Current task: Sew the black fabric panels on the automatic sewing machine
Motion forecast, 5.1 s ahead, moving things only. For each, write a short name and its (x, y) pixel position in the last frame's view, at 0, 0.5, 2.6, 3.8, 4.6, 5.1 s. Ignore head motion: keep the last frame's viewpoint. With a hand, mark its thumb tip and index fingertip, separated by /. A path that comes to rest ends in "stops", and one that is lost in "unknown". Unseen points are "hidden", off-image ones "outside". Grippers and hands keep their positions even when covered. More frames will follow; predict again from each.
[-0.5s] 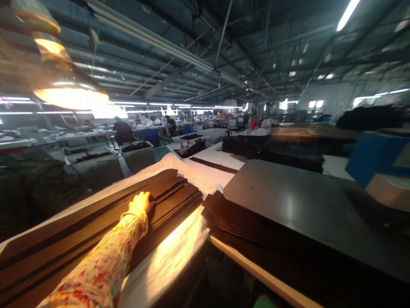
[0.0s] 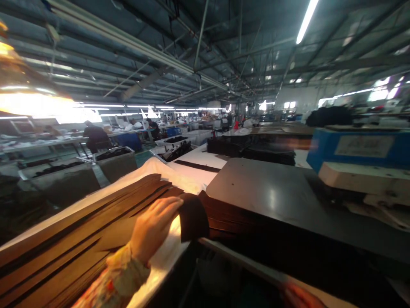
long black fabric panel: (186, 210) outside (389, 287) (392, 204) (364, 254) (367, 255)
left hand: (173, 213)/(183, 205) (281, 300)/(305, 304) (374, 262)/(378, 261) (395, 172)/(401, 174) (335, 218)/(338, 215) (334, 217)/(338, 215)

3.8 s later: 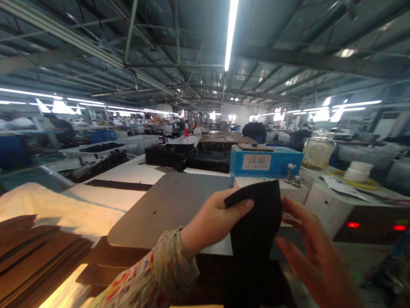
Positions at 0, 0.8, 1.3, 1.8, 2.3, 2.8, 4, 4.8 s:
long black fabric panel: (255, 240) (260, 263) (262, 264) (259, 265) (262, 267) (264, 266) (261, 263) (259, 261)
left hand: (256, 207)/(262, 205) (242, 235)/(245, 230) (241, 234)/(245, 229) (241, 233)/(244, 229) (243, 233)/(244, 227) (246, 238)/(244, 225) (242, 230)/(245, 224) (243, 232)/(245, 224)
right hand: (277, 240)/(277, 209) (250, 222)/(248, 216) (251, 221)/(250, 218) (251, 219)/(244, 212) (251, 218)/(243, 211) (250, 216)/(243, 210) stops

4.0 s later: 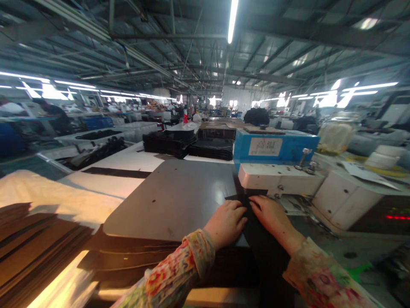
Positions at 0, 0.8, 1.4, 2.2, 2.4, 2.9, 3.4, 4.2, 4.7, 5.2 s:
long black fabric panel: (266, 252) (264, 250) (263, 247) (262, 243) (260, 240) (258, 233) (255, 226) (250, 214) (241, 197) (231, 186)

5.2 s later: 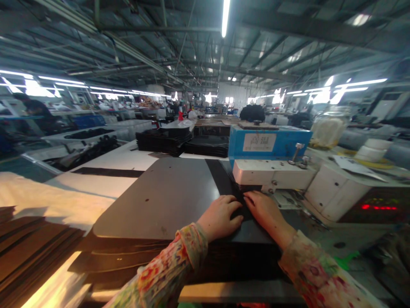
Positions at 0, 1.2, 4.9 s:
long black fabric panel: (225, 183) (211, 171) hidden
left hand: (243, 218)/(244, 208) (212, 191)/(217, 189) unknown
right hand: (247, 197)/(243, 196) (250, 207)/(243, 201) unknown

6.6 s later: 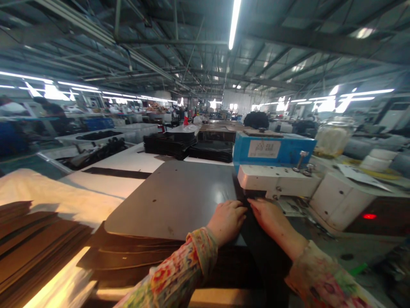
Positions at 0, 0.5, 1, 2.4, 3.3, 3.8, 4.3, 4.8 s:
long black fabric panel: (268, 255) (268, 254) (264, 249) (261, 246) (257, 237) (254, 230) (253, 225) (249, 217)

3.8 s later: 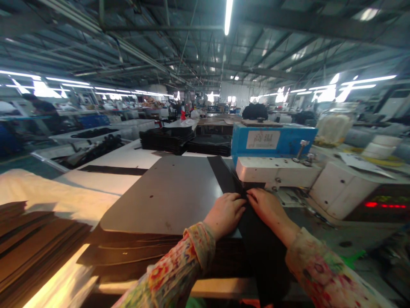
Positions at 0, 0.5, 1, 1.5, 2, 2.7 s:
long black fabric panel: (253, 222) (251, 217) (248, 209) (236, 188) (225, 175) (219, 168)
left hand: (246, 208)/(248, 203) (246, 208)/(248, 203) (246, 208)/(248, 203) (246, 209)/(249, 203) (241, 206)/(246, 200) (230, 191)/(232, 190)

